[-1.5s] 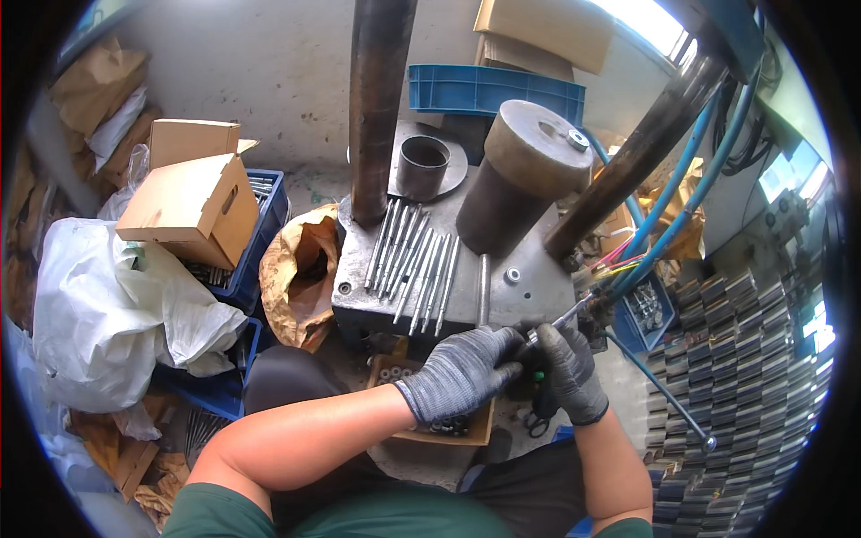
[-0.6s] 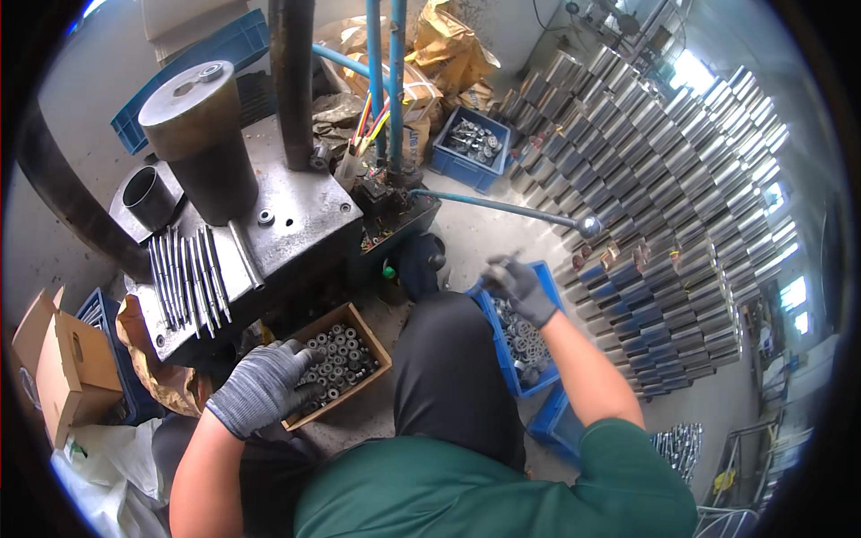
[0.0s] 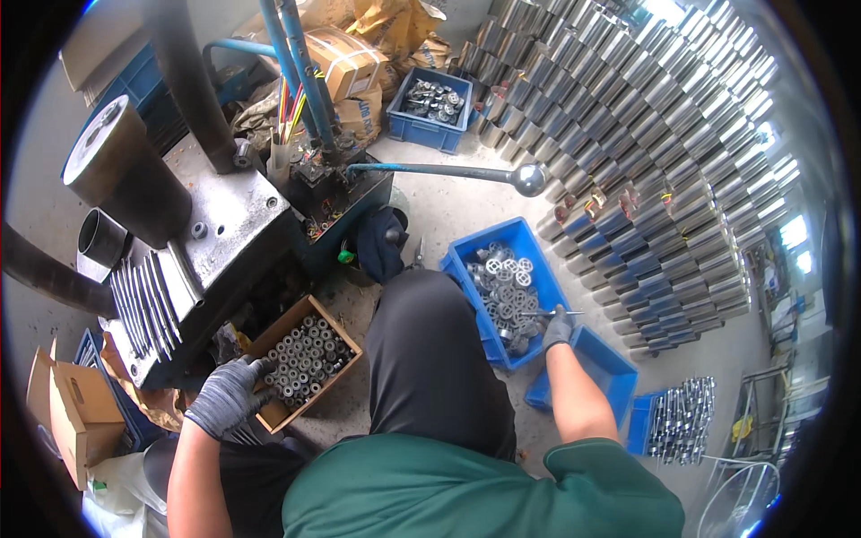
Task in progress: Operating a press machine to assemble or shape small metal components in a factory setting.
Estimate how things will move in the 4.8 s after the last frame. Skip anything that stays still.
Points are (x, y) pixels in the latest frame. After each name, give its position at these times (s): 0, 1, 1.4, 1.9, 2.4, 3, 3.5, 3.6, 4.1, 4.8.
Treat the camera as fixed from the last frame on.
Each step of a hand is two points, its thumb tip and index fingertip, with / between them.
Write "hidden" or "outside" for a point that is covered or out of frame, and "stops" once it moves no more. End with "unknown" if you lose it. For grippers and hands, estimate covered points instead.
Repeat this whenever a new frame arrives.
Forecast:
steel shaft with fitted collar: (553, 313) (517, 251) (515, 246) (472, 242) (355, 234) (278, 325) (243, 307) (234, 315) (67, 164) (103, 97)
steel sleeve tube: (186, 270) (186, 270) (186, 270) (186, 270) (186, 270) (186, 270) (185, 272) (169, 271) hidden (93, 41)
left hand: (276, 394)/(270, 368) (282, 390)/(274, 371) (280, 395)/(268, 378) (296, 379)/(286, 363) (315, 319)/(299, 288) (314, 346)/(318, 341) (254, 308)/(263, 308) (241, 315)/(253, 313) (80, 151)/(75, 143) (111, 97)/(107, 102)
right hand: (562, 302)/(553, 307) (510, 248)/(511, 251) (498, 252)/(499, 254) (508, 256)/(508, 258) (353, 244)/(353, 240) (303, 244)/(265, 228) (303, 283)/(301, 274) (318, 290)/(316, 281) (310, 292)/(302, 292) (307, 295)/(304, 287)

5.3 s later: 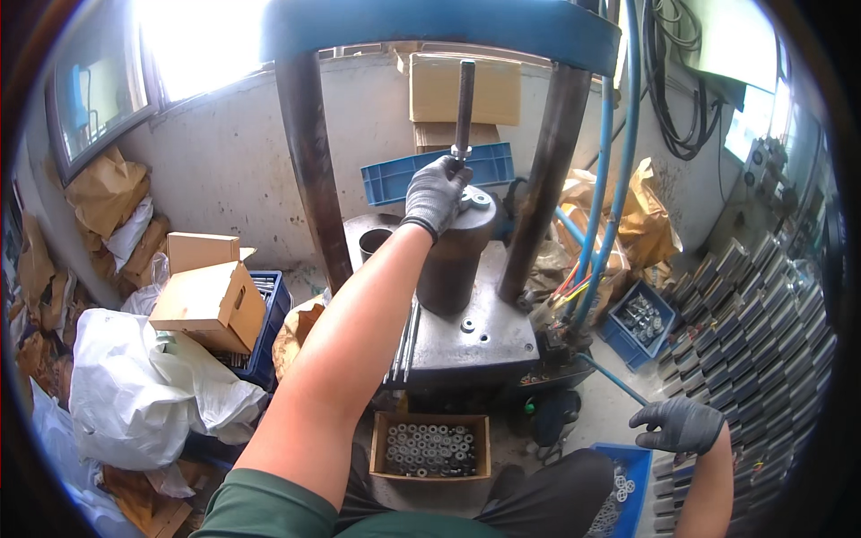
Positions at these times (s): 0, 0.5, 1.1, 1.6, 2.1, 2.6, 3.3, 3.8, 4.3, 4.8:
blue press lever with ball knob: (628, 389) (613, 406) (615, 405) (616, 396) (643, 341) (617, 406) (621, 402) (622, 402) (621, 397) (643, 333)
left hand: (469, 171)/(460, 168) (472, 170)/(465, 166) (474, 170)/(466, 163) (473, 172)/(464, 167) (465, 159)/(454, 161) (461, 153)/(465, 162) (462, 161)/(464, 168) stops
right hand: (641, 436)/(640, 420) (621, 470)/(630, 464) (625, 466)/(634, 459) (643, 442)/(643, 432) (693, 286)/(692, 270) (628, 472)/(628, 462) (632, 467)/(626, 456) (634, 464)/(631, 455) (641, 451)/(637, 442) (689, 258)/(689, 248)

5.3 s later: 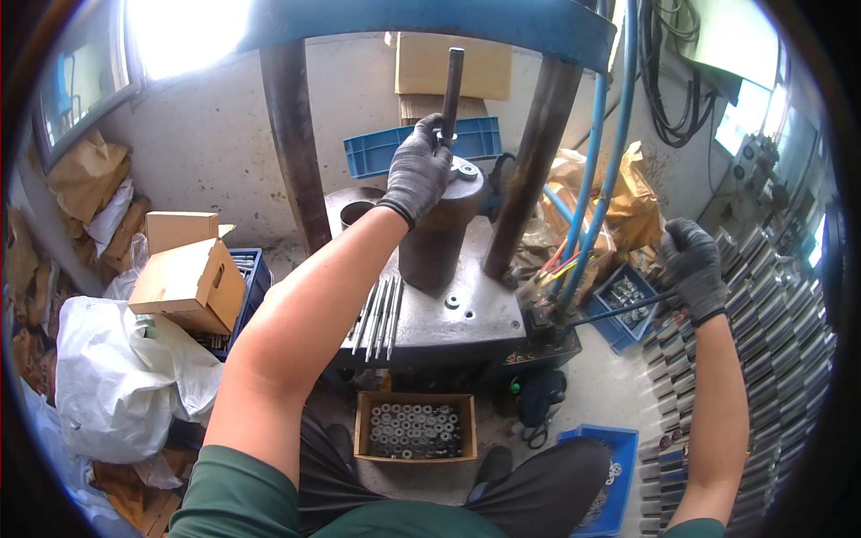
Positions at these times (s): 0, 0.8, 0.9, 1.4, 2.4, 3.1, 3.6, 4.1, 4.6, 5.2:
steel shaft with fitted collar: (445, 148) (445, 156) (445, 156) (445, 156) (439, 157) (443, 157) (449, 163) (459, 153) stops
steel sleeve tube: (452, 91) (452, 96) (452, 96) (452, 96) (448, 98) (447, 96) (391, 104) (426, 79) (455, 73) (475, 67)
blue press lever with ball knob: (624, 309) (618, 364) (611, 362) (636, 373) (636, 373) (636, 373) (636, 373) (631, 368) (627, 363) (627, 316)
small steel bearing ring: (452, 301) (459, 323) (461, 327) (482, 322) hidden (461, 167) (467, 169) (470, 176) stops
left hand: (441, 144)/(435, 122) (455, 341)/(466, 327) (459, 342)/(471, 331) (490, 324)/(492, 298) (449, 142)/(439, 141) (454, 139)/(444, 137) (438, 124)/(434, 128) (462, 113)/(454, 118) (478, 110)/(467, 118) (486, 108)/(471, 114)
right hand: (667, 235)/(666, 227) (653, 362)/(652, 354) (629, 376)/(629, 365) (493, 352)/(497, 338) (503, 269)/(507, 258) (461, 175)/(463, 165) (458, 173)/(471, 154) (512, 280)/(512, 267) (656, 370)/(659, 364) (663, 265)/(666, 258)

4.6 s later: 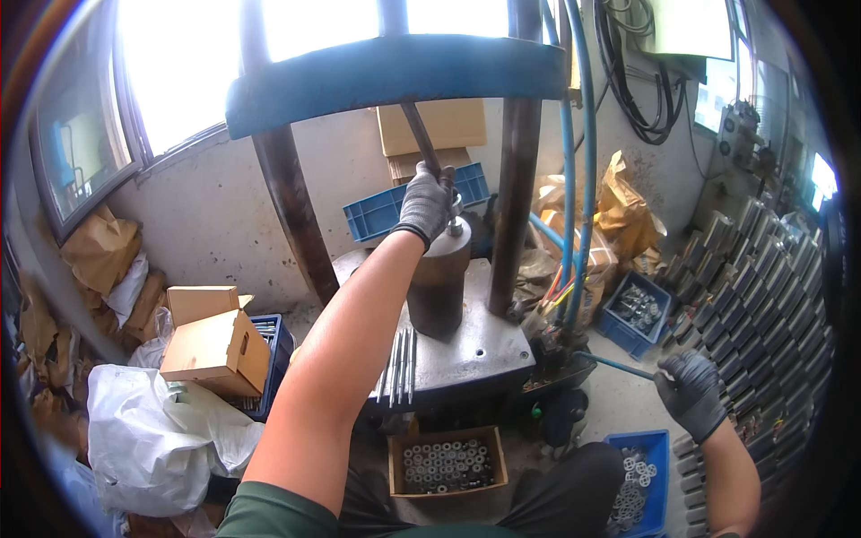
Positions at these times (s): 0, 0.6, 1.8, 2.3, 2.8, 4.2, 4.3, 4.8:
steel shaft with fitted collar: (449, 202) (448, 206) (450, 210) (454, 207) (452, 209) (447, 210) (450, 209) (472, 303)
steel sleeve tube: (422, 139) (440, 128) (442, 130) (447, 128) (444, 129) (439, 134) (441, 131) (407, 253)
blue press lever with ball knob: (628, 370) (622, 327) (616, 392) (632, 328) (615, 396) (627, 335) (628, 322) (628, 337)
small steel bearing ring: (455, 230) (455, 230) (455, 230) (455, 230) (455, 230) (455, 230) (455, 230) (467, 349)
left hand: (451, 166)/(443, 175) (459, 162)/(447, 169) (460, 165)/(448, 171) (462, 164)/(450, 171) (461, 166)/(449, 172) (459, 169)/(448, 176) (459, 167)/(447, 174) (459, 283)/(471, 281)
right hand: (659, 371)/(661, 364) (649, 271)/(650, 263) (635, 453)/(632, 443) (669, 251)/(671, 232) (632, 458)/(634, 452) (668, 269)/(668, 259) (658, 244)/(658, 236) (657, 281)/(656, 273)

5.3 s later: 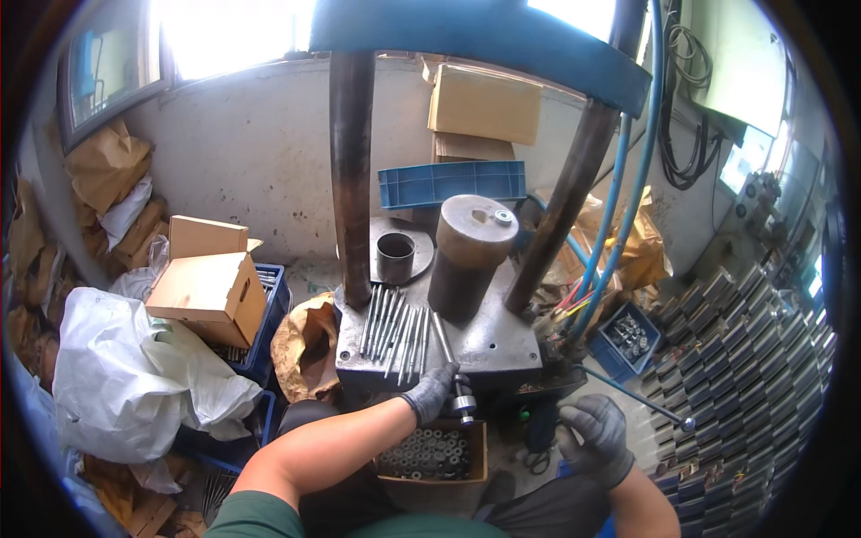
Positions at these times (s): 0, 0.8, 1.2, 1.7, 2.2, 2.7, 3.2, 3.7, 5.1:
steel shaft with fitted collar: (463, 401) (502, 407) (488, 420) (474, 407) (535, 441) outside outside hidden hidden
left hand: (459, 365)/(461, 376) (479, 395)/(494, 370) (490, 394)/(485, 365) (491, 414)/(487, 382) (467, 393)/(469, 364) (465, 446)/(480, 432) (455, 460)/(468, 448) (485, 469)/(504, 444) (479, 422)/(474, 411)
right hand: (561, 426)/(564, 412) (534, 365)/(488, 382) (516, 377)/(481, 386) (537, 390)/(520, 382) (551, 397)/(525, 406) outside outside (577, 476)/(636, 431) (456, 416)/(466, 370)

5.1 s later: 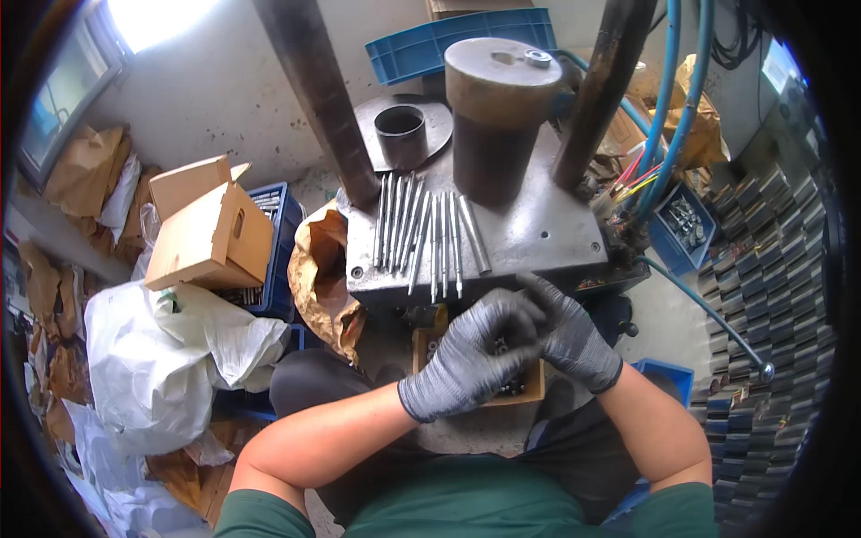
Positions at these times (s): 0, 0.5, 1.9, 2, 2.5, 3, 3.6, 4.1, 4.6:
left hand: (534, 352)/(527, 337) (515, 240)/(504, 231) (506, 260)/(504, 265) (511, 261)/(510, 266) (514, 269)/(512, 278) (524, 287)/(524, 288) (544, 303)/(540, 305) (510, 265)/(503, 260) (474, 295)/(475, 268)
right hand: (504, 339)/(513, 271) (512, 391)/(503, 377) (477, 427)/(461, 415) (479, 432)/(464, 420) (481, 450)/(465, 439) (483, 432)/(467, 421) (491, 407)/(474, 398) (506, 396)/(489, 385) (508, 389)/(491, 377)

